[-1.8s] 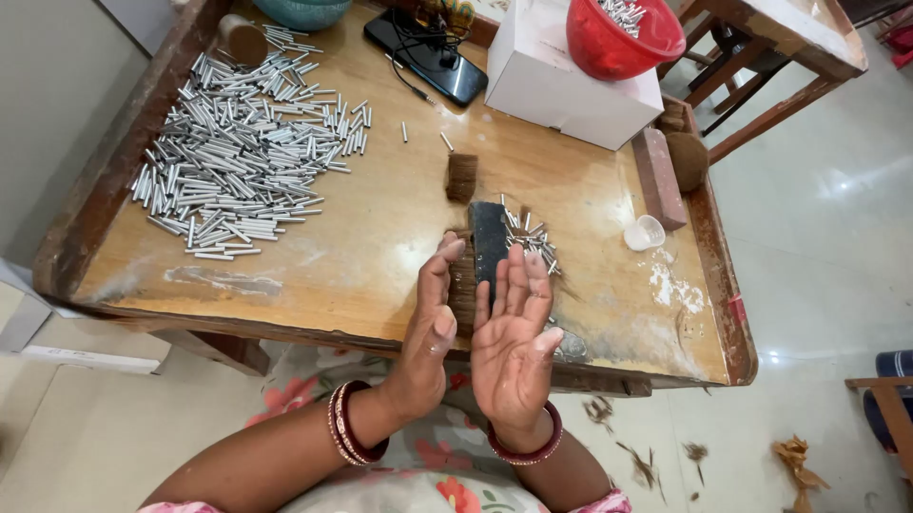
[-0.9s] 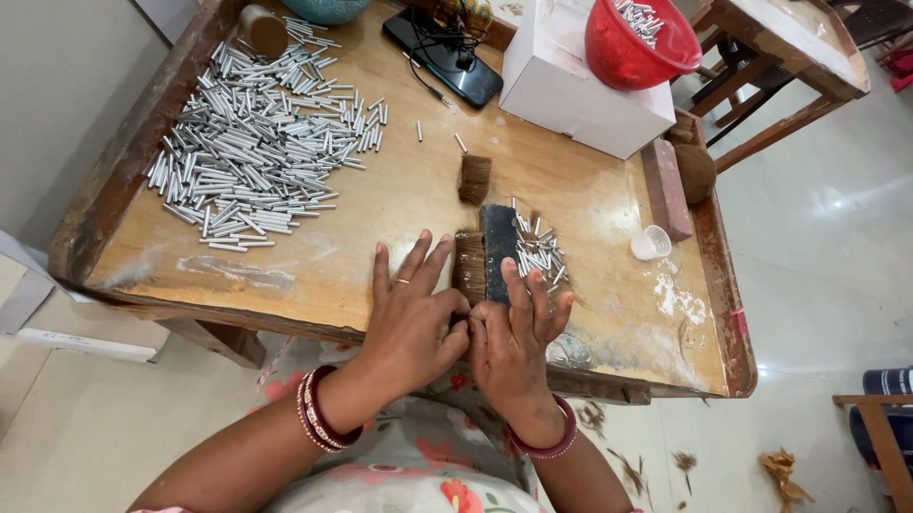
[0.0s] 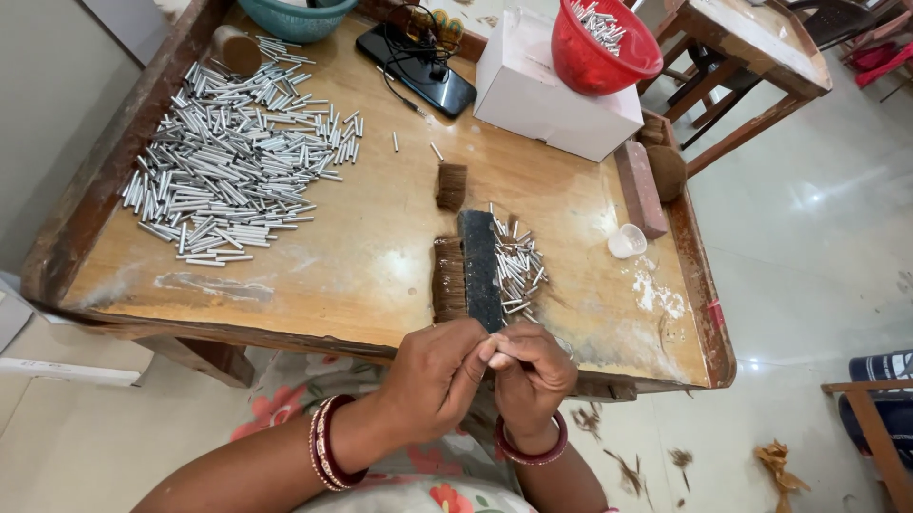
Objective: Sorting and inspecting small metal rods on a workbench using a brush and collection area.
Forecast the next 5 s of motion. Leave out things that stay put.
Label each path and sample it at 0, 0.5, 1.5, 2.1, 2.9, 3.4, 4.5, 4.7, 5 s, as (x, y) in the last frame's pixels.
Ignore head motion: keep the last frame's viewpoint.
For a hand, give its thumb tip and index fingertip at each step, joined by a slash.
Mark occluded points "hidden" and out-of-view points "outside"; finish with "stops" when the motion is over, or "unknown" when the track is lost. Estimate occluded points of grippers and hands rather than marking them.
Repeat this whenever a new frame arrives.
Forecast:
small silver metal tube: hidden hidden hidden (513, 332) (511, 346) (516, 360) hidden hidden hidden
tuft of brown bristles: (531, 349) (556, 343) (550, 343) (546, 348) hidden hidden hidden hidden hidden
left hand: (494, 347)/(480, 355) (338, 175)/(341, 173) (411, 202)/(410, 201) (498, 320)/(501, 325) (491, 341)/(497, 338) (499, 355)/(503, 348) (462, 326)/(446, 251) (390, 292)/(367, 233) (424, 316)/(421, 273)
right hand: (496, 349)/(503, 346) (540, 338)/(542, 333) (535, 337)/(536, 334) (536, 348)/(534, 341) (497, 376)/(543, 336) (524, 359)/(532, 356) (487, 333)/(496, 320) (474, 335)/(487, 329) (452, 324)/(458, 320)

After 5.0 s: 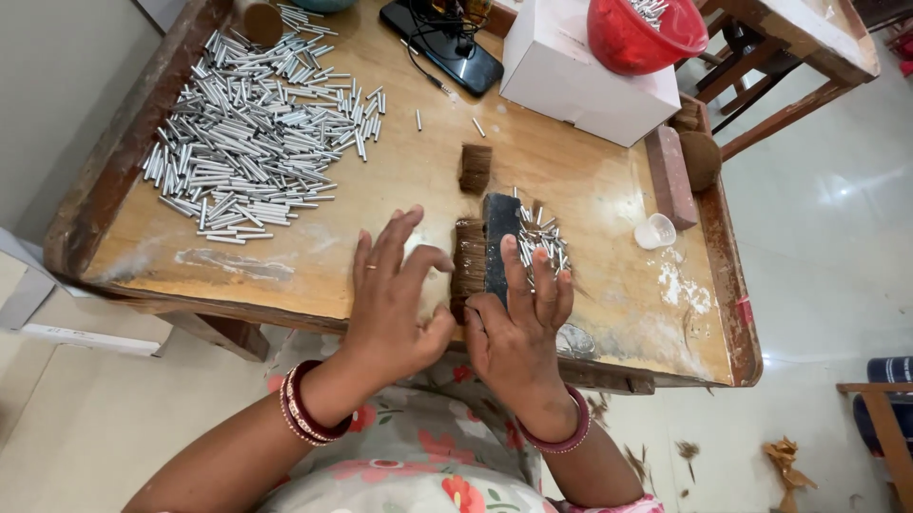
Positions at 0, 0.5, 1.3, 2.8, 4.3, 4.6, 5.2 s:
tuft of brown bristles: hidden hidden (511, 340) (571, 336) hidden hidden hidden
left hand: (440, 302)/(439, 257) (456, 322)/(454, 313) (489, 334)/(481, 335) (322, 119)/(324, 108) (509, 326)/(516, 323) (515, 337)/(518, 336) (513, 338)/(512, 332)
right hand: (468, 311)/(475, 307) (482, 312)/(483, 310) (532, 348)/(526, 344) (556, 324)/(560, 319) (531, 355)/(560, 338) (532, 354)/(562, 339) (534, 334)/(543, 333)

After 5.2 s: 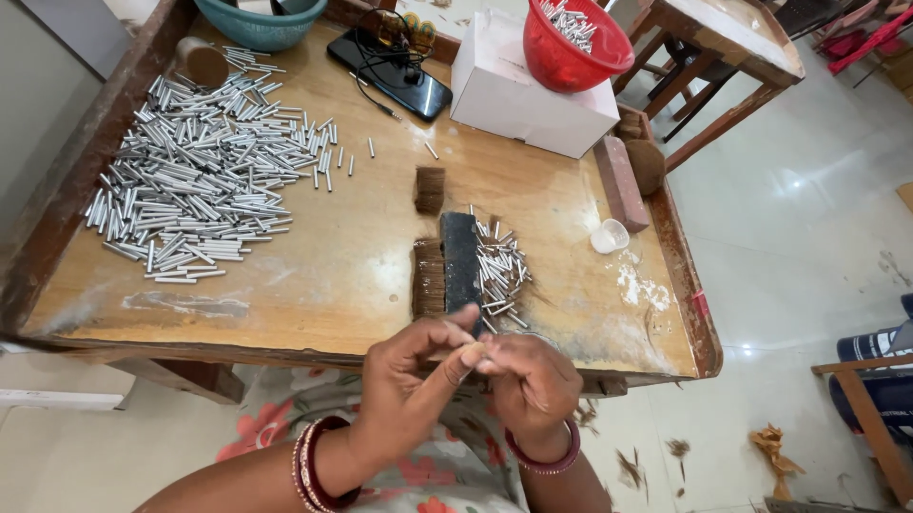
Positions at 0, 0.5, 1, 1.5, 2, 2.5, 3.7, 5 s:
tuft of brown bristles: hidden hidden hidden hidden (484, 365) (461, 354) (531, 348) hidden
left hand: (470, 354)/(470, 348) (443, 339)/(406, 251) (394, 333)/(388, 287) (417, 341)/(414, 331) (458, 352)/(449, 354) (445, 350)/(442, 357) (280, 146)/(282, 133) (469, 349)/(476, 342)
right hand: (491, 348)/(498, 346) (465, 333)/(468, 320) (429, 339)/(431, 334) (439, 335)/(442, 327) (478, 355)/(485, 347) (496, 354)/(498, 337) (516, 342)/(520, 336) (486, 376)/(513, 353)

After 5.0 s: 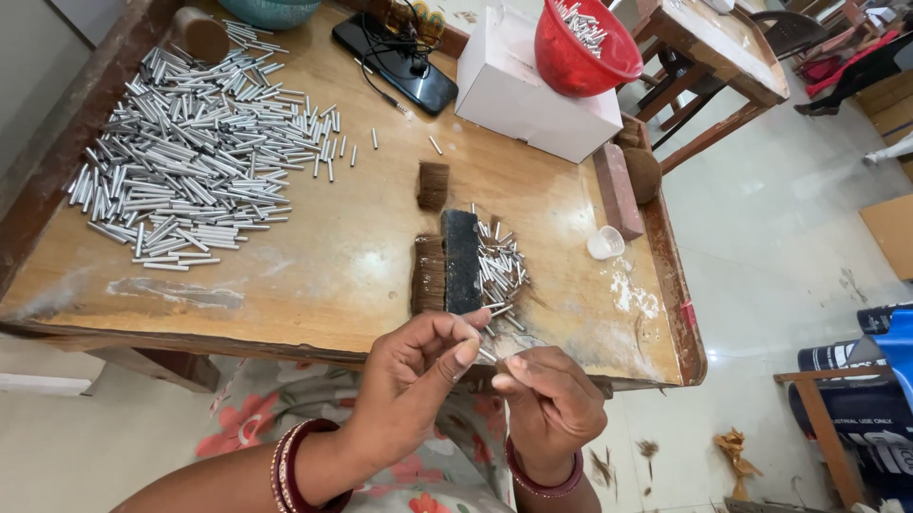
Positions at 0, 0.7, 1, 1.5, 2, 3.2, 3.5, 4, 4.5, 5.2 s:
tuft of brown bristles: hidden hidden hidden hidden hidden (469, 378) (467, 361) (488, 360) (521, 353) hidden
left hand: (469, 348)/(476, 341) (471, 355)/(481, 359) (448, 323)/(426, 246) (410, 318)/(393, 248) (409, 344)/(411, 313) (462, 376)/(450, 374) (449, 365)/(444, 368) (442, 346)/(434, 339) (270, 164)/(274, 157) (467, 335)/(475, 334)
right hand: (485, 376)/(514, 354) (497, 355)/(501, 355) (509, 297)/(522, 281) (451, 347)/(463, 335) (427, 330)/(430, 324) (480, 369)/(479, 367) (462, 393)/(468, 348) (471, 352)/(474, 350) (507, 346)/(510, 339) (507, 361)/(506, 350)

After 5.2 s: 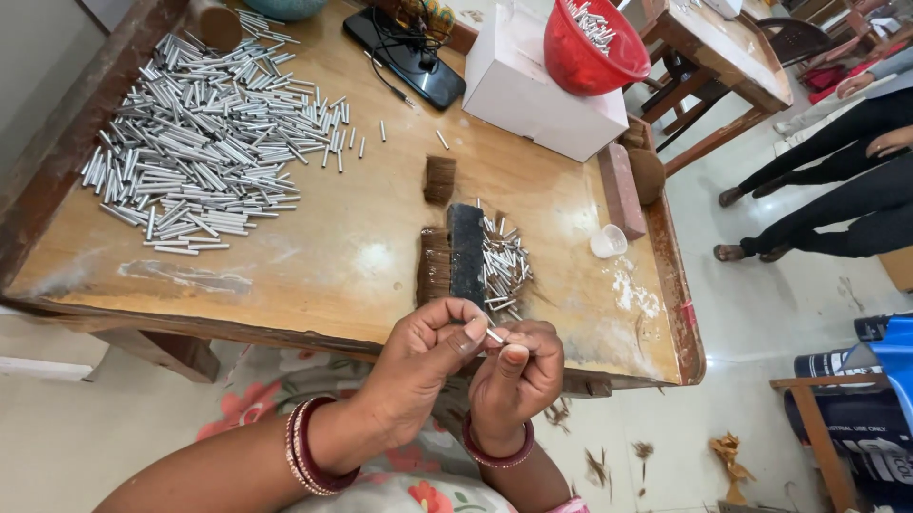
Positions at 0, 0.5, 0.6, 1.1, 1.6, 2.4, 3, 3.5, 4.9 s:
small silver metal tube: (494, 336) (491, 345) (491, 344) (500, 360) (497, 365) hidden hidden hidden hidden
left hand: (476, 324)/(484, 324) (477, 340)/(483, 336) (472, 339)/(479, 332) (482, 354)/(486, 349) (480, 363)/(480, 365) (471, 333)/(445, 248) (410, 320)/(411, 278) (426, 324)/(419, 316) (468, 349)/(460, 362)
right hand: (516, 351)/(515, 341) (491, 354)/(509, 344) (492, 364)/(516, 348) (503, 357)/(513, 355) (497, 367)/(507, 362) (474, 330)/(480, 314) (436, 320)/(441, 319) (451, 317)/(452, 310) (477, 351)/(482, 345)

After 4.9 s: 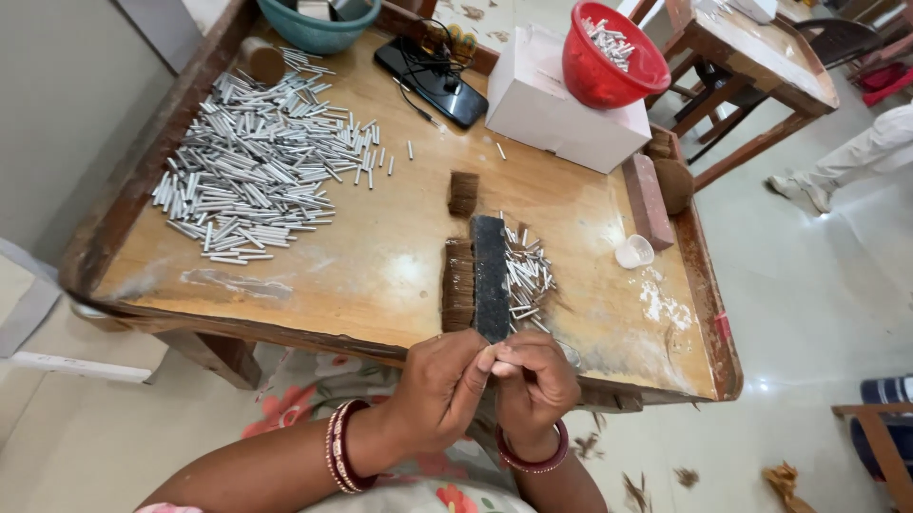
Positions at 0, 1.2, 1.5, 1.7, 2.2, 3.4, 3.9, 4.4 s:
small silver metal tube: hidden (512, 328) (522, 339) (523, 346) (519, 353) hidden hidden hidden
left hand: (490, 354)/(483, 367) (497, 316)/(506, 306) (505, 324)/(511, 330) (505, 328)/(511, 335) (504, 348)/(510, 344) (475, 333)/(468, 254) (456, 311)/(443, 248) (446, 337)/(447, 308)
right hand: (500, 358)/(505, 353) (545, 358)/(540, 348) (546, 357)/(544, 349) (539, 362)/(545, 353) (516, 377)/(553, 353) (536, 309)/(550, 286) (484, 342)/(498, 328) (465, 330)/(466, 323)

